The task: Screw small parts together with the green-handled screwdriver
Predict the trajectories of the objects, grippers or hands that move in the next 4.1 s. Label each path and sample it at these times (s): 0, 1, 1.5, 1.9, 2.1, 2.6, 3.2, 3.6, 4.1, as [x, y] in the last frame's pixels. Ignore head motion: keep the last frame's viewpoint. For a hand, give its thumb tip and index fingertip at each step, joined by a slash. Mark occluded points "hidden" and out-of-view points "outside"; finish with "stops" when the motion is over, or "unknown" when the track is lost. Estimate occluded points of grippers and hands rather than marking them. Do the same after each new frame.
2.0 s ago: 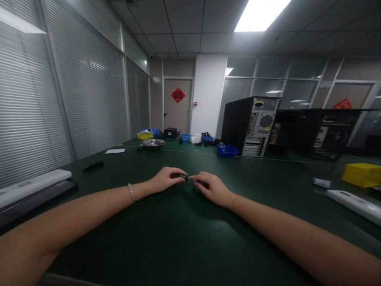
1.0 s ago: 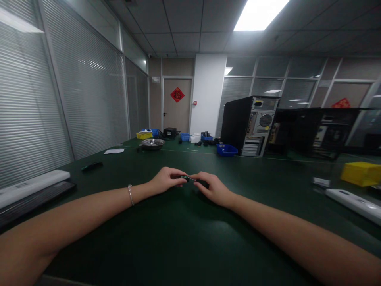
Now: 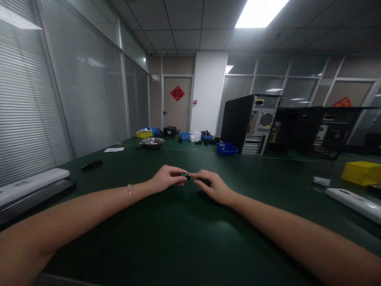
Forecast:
left hand: [186, 180]/[191, 175] [186, 179]/[191, 173] [186, 177]/[190, 171] [188, 182]/[192, 176] [188, 180]/[190, 175] [189, 180]/[192, 175] [186, 177]/[189, 171] [188, 174]/[190, 171] [194, 189]/[195, 198]

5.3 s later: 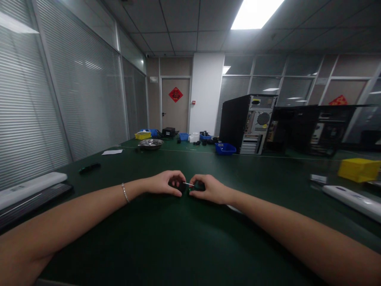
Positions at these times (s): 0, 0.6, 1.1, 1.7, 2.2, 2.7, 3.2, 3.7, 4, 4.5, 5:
green-handled screwdriver: [195, 186] [195, 177] [194, 178] [189, 181] [190, 180] [190, 181] [190, 181] [188, 184] [193, 185] [195, 180] [195, 181]
small black part: [182, 187] [183, 179] [184, 181] [182, 176] [182, 176] [181, 175] [182, 173] [180, 172] [154, 149] [179, 175] [185, 173]
left hand: [181, 196]/[187, 183] [183, 189]/[188, 175] [183, 190]/[189, 177] [187, 182]/[190, 174] [188, 179]/[192, 175] [187, 179]/[186, 172] [187, 176]/[186, 171] [187, 173]/[188, 169] [154, 152]/[157, 148] [180, 170]/[183, 167] [189, 177]/[189, 169]
right hand: [193, 196]/[189, 188] [190, 183]/[189, 176] [187, 186]/[188, 178] [188, 185]/[182, 169] [188, 184]/[182, 171] [188, 183]/[180, 169] [189, 184]/[181, 166] [190, 187]/[180, 166] [193, 188]/[184, 172] [191, 182]/[186, 172] [191, 182]/[187, 175]

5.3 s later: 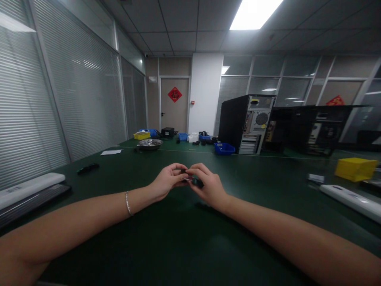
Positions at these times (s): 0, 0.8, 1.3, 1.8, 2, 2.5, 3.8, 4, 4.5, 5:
small black part: [183, 172] [183, 173] [183, 171] [183, 171] [169, 155] [122, 150] hidden hidden hidden hidden
left hand: [189, 176]/[187, 169] [189, 177]/[194, 170] [191, 178]/[191, 169] [189, 174]/[191, 167] [169, 158]/[172, 153] [125, 148]/[128, 147] [182, 180]/[187, 175] stops
right hand: [191, 183]/[186, 174] [192, 184]/[185, 174] [192, 184]/[186, 173] [192, 184]/[184, 172] [194, 185]/[187, 173] [196, 188]/[191, 183] [194, 183]/[186, 177] stops

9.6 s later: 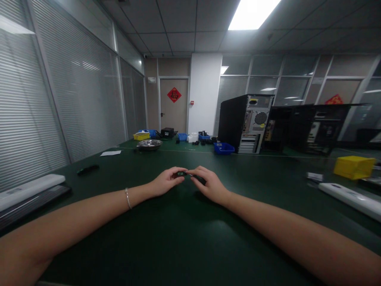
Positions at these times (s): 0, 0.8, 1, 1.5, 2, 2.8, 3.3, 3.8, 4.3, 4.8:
small black part: [180, 174] [180, 174] [180, 174] [181, 174] [180, 174] [180, 172] [181, 174] [180, 175] [187, 196] [184, 191]
left hand: [183, 178]/[189, 172] [182, 177]/[187, 173] [182, 177]/[187, 173] [183, 176]/[187, 172] [184, 181]/[187, 174] [182, 175]/[187, 169] [182, 177]/[187, 172] [181, 172]/[187, 172] [190, 192]/[197, 193] [184, 199]/[186, 189]
right hand: [194, 180]/[186, 172] [194, 181]/[186, 174] [194, 181]/[186, 174] [194, 180]/[186, 172] [193, 184]/[186, 178] [194, 179]/[187, 172] [194, 181]/[186, 173] [195, 179]/[188, 172] [196, 178]/[189, 172] [191, 190]/[186, 184]

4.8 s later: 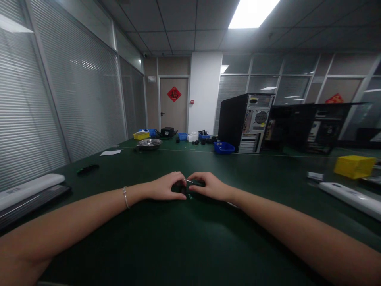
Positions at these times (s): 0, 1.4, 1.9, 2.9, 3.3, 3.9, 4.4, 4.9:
small black part: [185, 191] [186, 177] [154, 153] hidden hidden hidden hidden hidden
left hand: [184, 199]/[186, 188] [188, 178]/[188, 173] [156, 154]/[159, 151] [181, 179]/[186, 175] [182, 180]/[186, 175] [184, 180]/[188, 176] [183, 178]/[185, 173] [184, 181]/[189, 170]
right hand: [192, 190]/[186, 184] [190, 181]/[187, 175] [192, 185]/[187, 177] [194, 180]/[188, 173] [194, 182]/[187, 176] stops

